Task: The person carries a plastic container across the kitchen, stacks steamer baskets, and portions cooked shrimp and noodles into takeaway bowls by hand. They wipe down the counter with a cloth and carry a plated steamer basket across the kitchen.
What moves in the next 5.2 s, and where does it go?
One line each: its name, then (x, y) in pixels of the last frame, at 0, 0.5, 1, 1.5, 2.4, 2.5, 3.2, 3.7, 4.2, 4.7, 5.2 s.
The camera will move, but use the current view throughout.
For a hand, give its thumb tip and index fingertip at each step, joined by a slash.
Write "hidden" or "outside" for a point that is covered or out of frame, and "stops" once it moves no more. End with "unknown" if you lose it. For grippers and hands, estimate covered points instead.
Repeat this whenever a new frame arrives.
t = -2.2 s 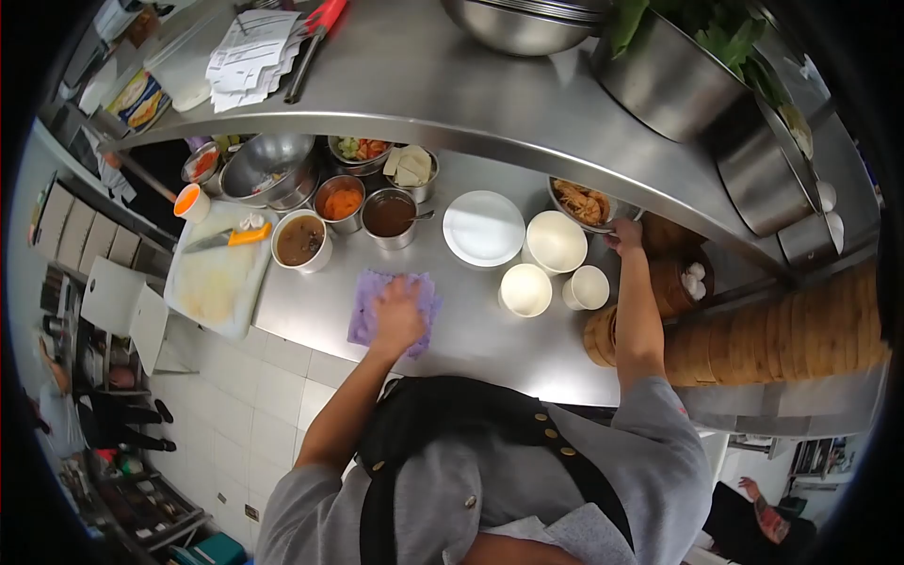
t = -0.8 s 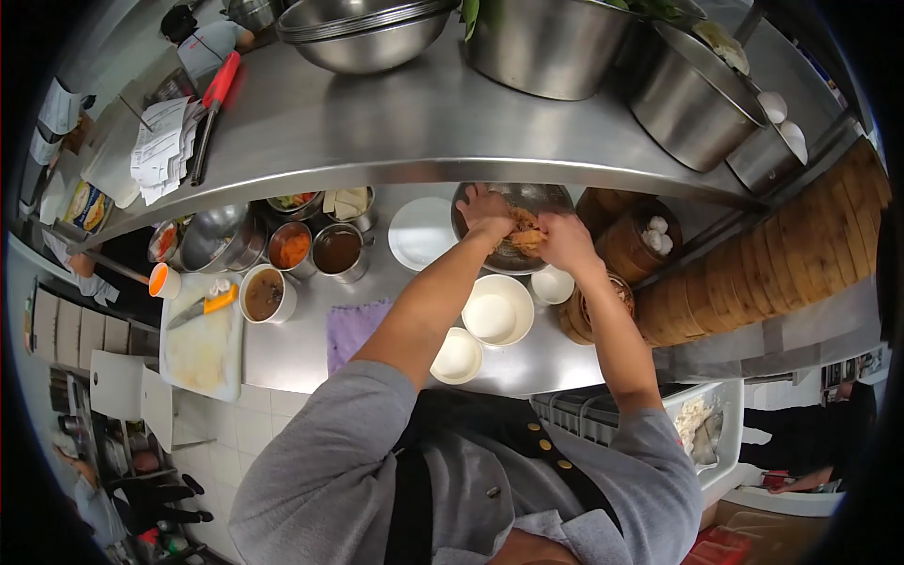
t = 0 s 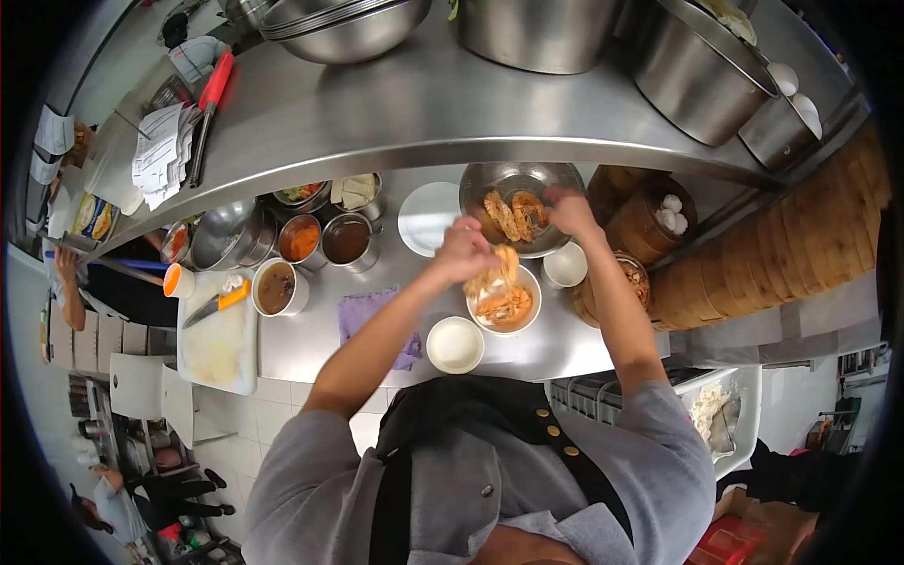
large white paper bowl: (503, 299) (503, 299) (503, 299) (503, 299) (503, 299) (503, 299) (503, 299) (503, 299) (491, 293) (487, 298) (480, 301)
cooked orange shrimp: (508, 307) (508, 307) (508, 307) (508, 307) (495, 313) (495, 314) (488, 298) (480, 306) (490, 302) stops
cooked orange shrimp: (494, 273) (497, 297) (494, 291) (505, 266) (470, 247) (476, 254) (466, 258) (459, 266) (487, 279) (474, 304) (474, 304)
left hand: (494, 259)/(484, 253) (497, 290)/(488, 285) (500, 244)/(500, 231) (495, 272)/(494, 260) (462, 254)/(460, 242) (464, 262)/(463, 249) (457, 264)/(455, 253) (451, 274)/(449, 262) (483, 301)/(490, 289) (463, 289)/(479, 266) (489, 307)/(488, 285)
right hand: (549, 210)/(547, 192) (531, 201)/(515, 187) (542, 210)/(534, 196) (538, 258)/(532, 252) (518, 300)/(516, 287) (523, 295)/(520, 282) (498, 311)/(501, 285) (495, 314)/(491, 300) (520, 269)/(522, 258) (547, 240)/(542, 218) (541, 215)/(532, 198)

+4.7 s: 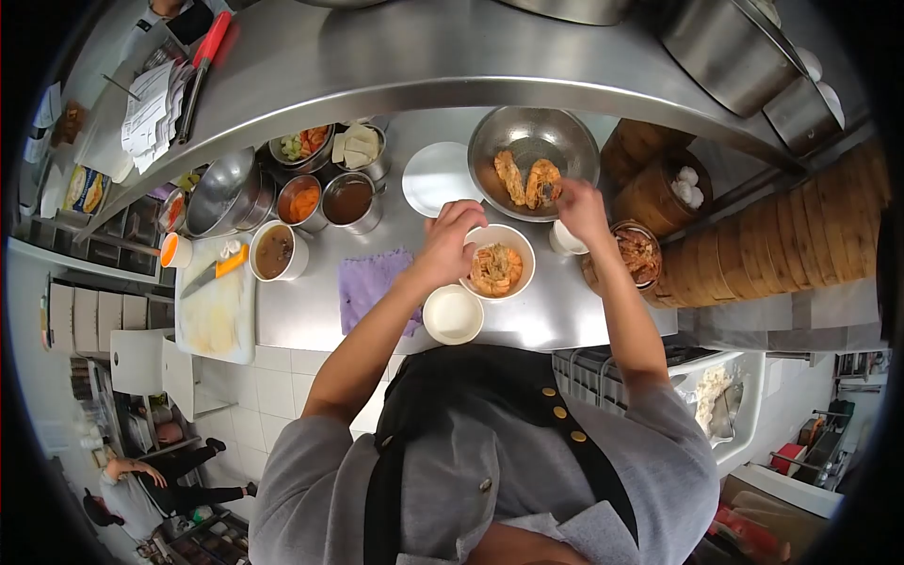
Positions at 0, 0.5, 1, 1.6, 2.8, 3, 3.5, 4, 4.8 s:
purple cloth: (377, 291) (377, 291) (377, 291) (377, 291) (377, 291) (377, 291) (377, 291) (349, 305) (340, 301)
cooked orange shrimp: (542, 182) (544, 183) (526, 202) (493, 265) (490, 270) stops
cooked orange shrimp: (508, 175) (508, 175) (508, 175) (508, 175) (448, 229) (445, 212) (524, 181) stops
left hand: (470, 251)/(488, 227) (497, 271)/(495, 248) (446, 246)/(434, 219) (474, 274)/(484, 255) (432, 236)/(419, 228) (431, 215)/(411, 205) (399, 228)/(384, 209) (358, 320)/(336, 298) (451, 270)/(441, 249)
right hand: (559, 203)/(555, 181) (553, 178)/(543, 161) (545, 202)/(547, 187) (508, 252)/(503, 238) (472, 223)/(476, 215) (520, 189)/(526, 179) (548, 233)/(552, 213) (357, 303)/(342, 289) (514, 256)/(505, 248)

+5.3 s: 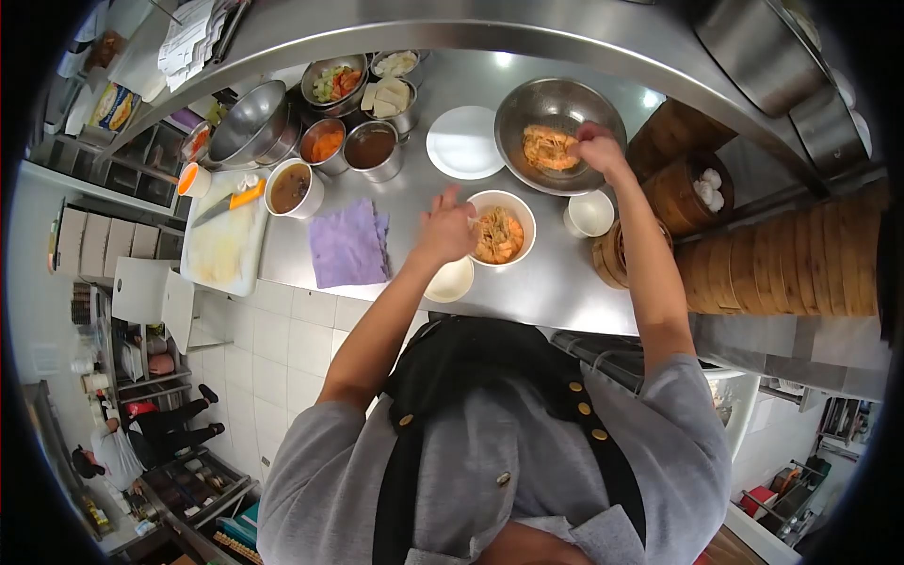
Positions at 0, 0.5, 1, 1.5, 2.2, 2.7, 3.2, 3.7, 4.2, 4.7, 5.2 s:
cooked orange shrimp: hidden hidden hidden (509, 221) (466, 160) (430, 186) (432, 188) (495, 227) hidden hidden hidden
cooked orange shrimp: (551, 145) (550, 149) (550, 149) (550, 149) (550, 149) (548, 152) (487, 220) hidden hidden hidden hidden
left hand: (473, 230)/(468, 215) (454, 225)/(457, 201) (467, 229)/(473, 206) (500, 232)/(501, 204) (466, 187)/(446, 144) (430, 207)/(409, 164) (430, 212)/(415, 165) (478, 234)/(498, 200) (346, 233)/(341, 214) (349, 262)/(343, 238) (456, 241)/(460, 230)
right hand: (573, 146)/(579, 143) (490, 232)/(503, 223) (520, 204)/(529, 194) (581, 213)/(587, 215) (510, 213)/(523, 208) (567, 148)/(577, 142) (507, 208)/(520, 204) (564, 276)/(574, 285) (435, 234)/(440, 219) (385, 218)/(369, 207) (570, 160)/(568, 145)

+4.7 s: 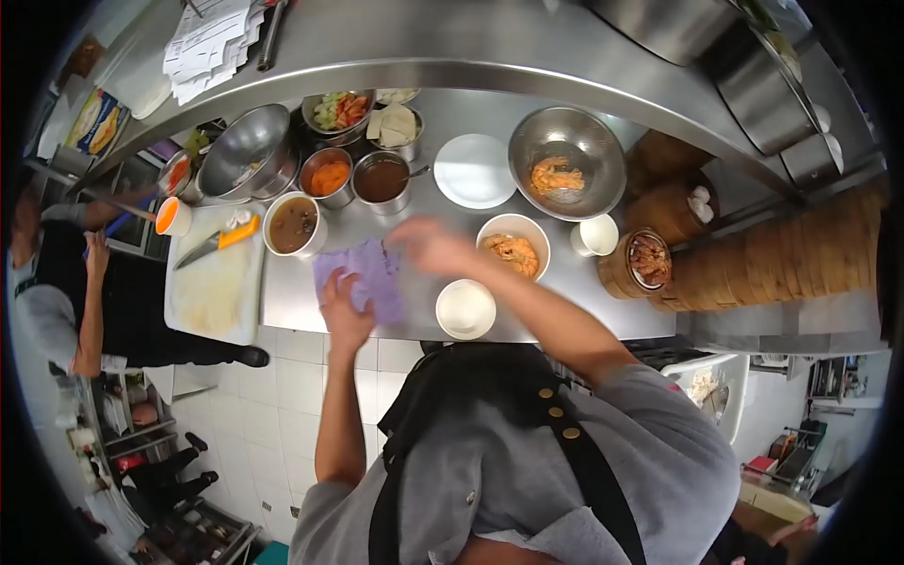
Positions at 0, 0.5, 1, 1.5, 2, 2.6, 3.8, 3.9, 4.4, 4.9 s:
purple cloth: (360, 282) (394, 280) (394, 280) (394, 280) (394, 280) (362, 286) stops
cooked orange shrimp: (555, 177) (555, 177) (555, 177) (568, 162) (518, 243) (503, 251) (520, 250) stops
left hand: (375, 301)/(367, 277) (492, 272)/(494, 262) (553, 206)/(559, 182) (572, 181)/(573, 152) (527, 227)/(546, 219) (377, 293)/(370, 272) (330, 348)/(314, 332) (335, 372)/(320, 358) (386, 446)/(378, 444) (371, 428)/(363, 424)
right hand: (419, 254)/(400, 244) (586, 189)/(583, 174) (589, 238)/(593, 217) (607, 305)/(615, 285) (588, 279)/(592, 260) (502, 258)/(499, 237) (536, 165)/(530, 156) (536, 166)/(532, 159) (545, 167)/(537, 166) (553, 183)/(547, 181)

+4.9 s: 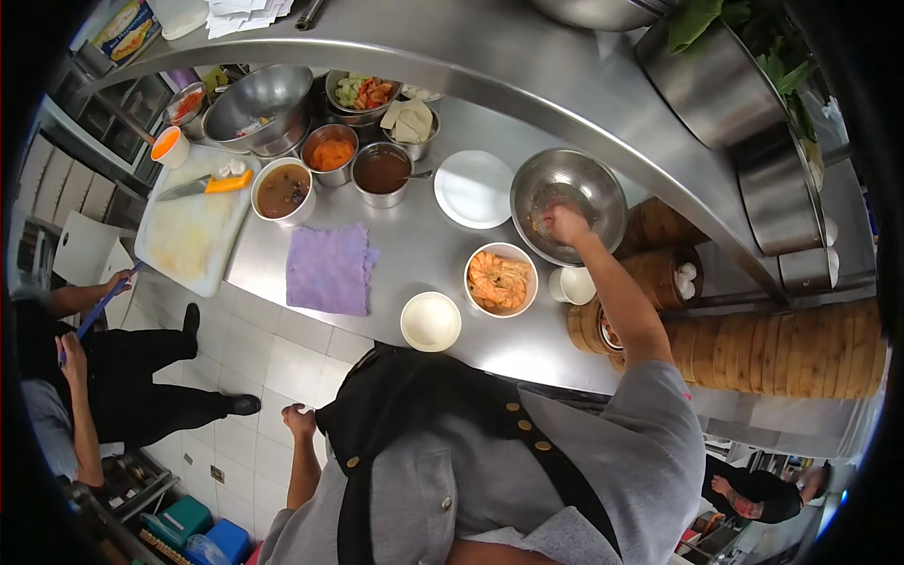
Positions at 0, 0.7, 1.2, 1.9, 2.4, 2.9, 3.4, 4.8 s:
steel mixing bowl: (568, 206) (568, 206) (568, 206) (568, 206) (568, 206) (568, 206) (568, 206) (578, 185)
left hand: (309, 412)/(302, 407) (315, 409)/(307, 408) (314, 407)/(309, 401) (311, 409)/(308, 402) (318, 402)/(315, 395) (523, 219)/(527, 209) (567, 223)/(572, 222) (481, 309)/(486, 295)
right hand: (549, 222)/(544, 218) (544, 222)/(541, 219) (553, 224)/(548, 216) (545, 231)/(548, 228) (564, 207)/(566, 209) (613, 564)/(608, 557) (654, 444)/(662, 408) (600, 196)/(598, 201)

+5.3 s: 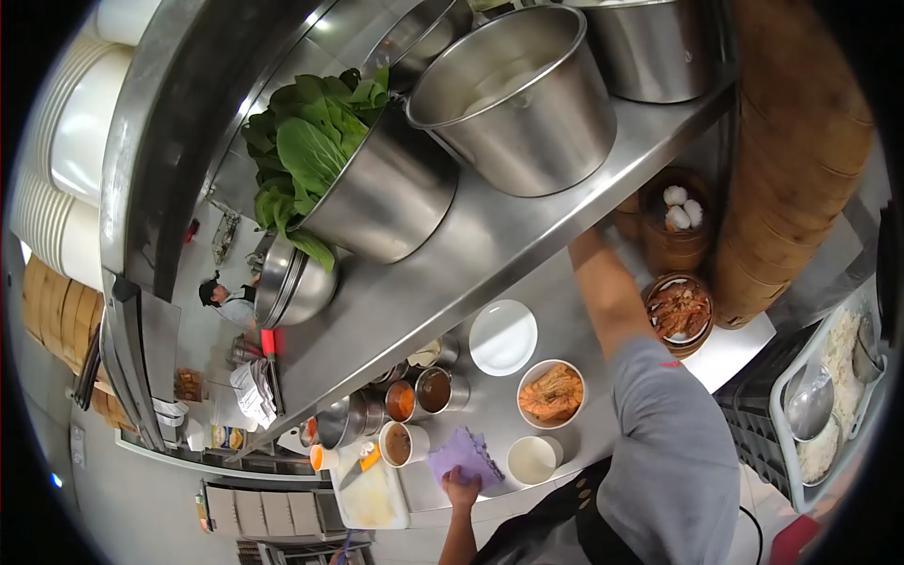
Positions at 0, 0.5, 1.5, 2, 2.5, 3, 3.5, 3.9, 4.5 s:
white paper towel: hidden (185, 452) (190, 448) (303, 488) (494, 295) (521, 192) (484, 243) (387, 495) (418, 516)
left hand: (480, 478)/(457, 467) (294, 490)/(290, 487) (190, 459)/(187, 455) (326, 478)/(320, 474) (414, 491)/(403, 474) outside outside (427, 485)/(401, 475) (444, 502)/(445, 496)
right hand: (554, 202)/(560, 203) (431, 484)/(421, 473) (379, 500)/(367, 486) (330, 486)/(318, 480) (499, 281)/(493, 280) (523, 196)/(529, 188) (487, 240)/(484, 238) (411, 470)/(410, 468) (522, 373)/(512, 367)

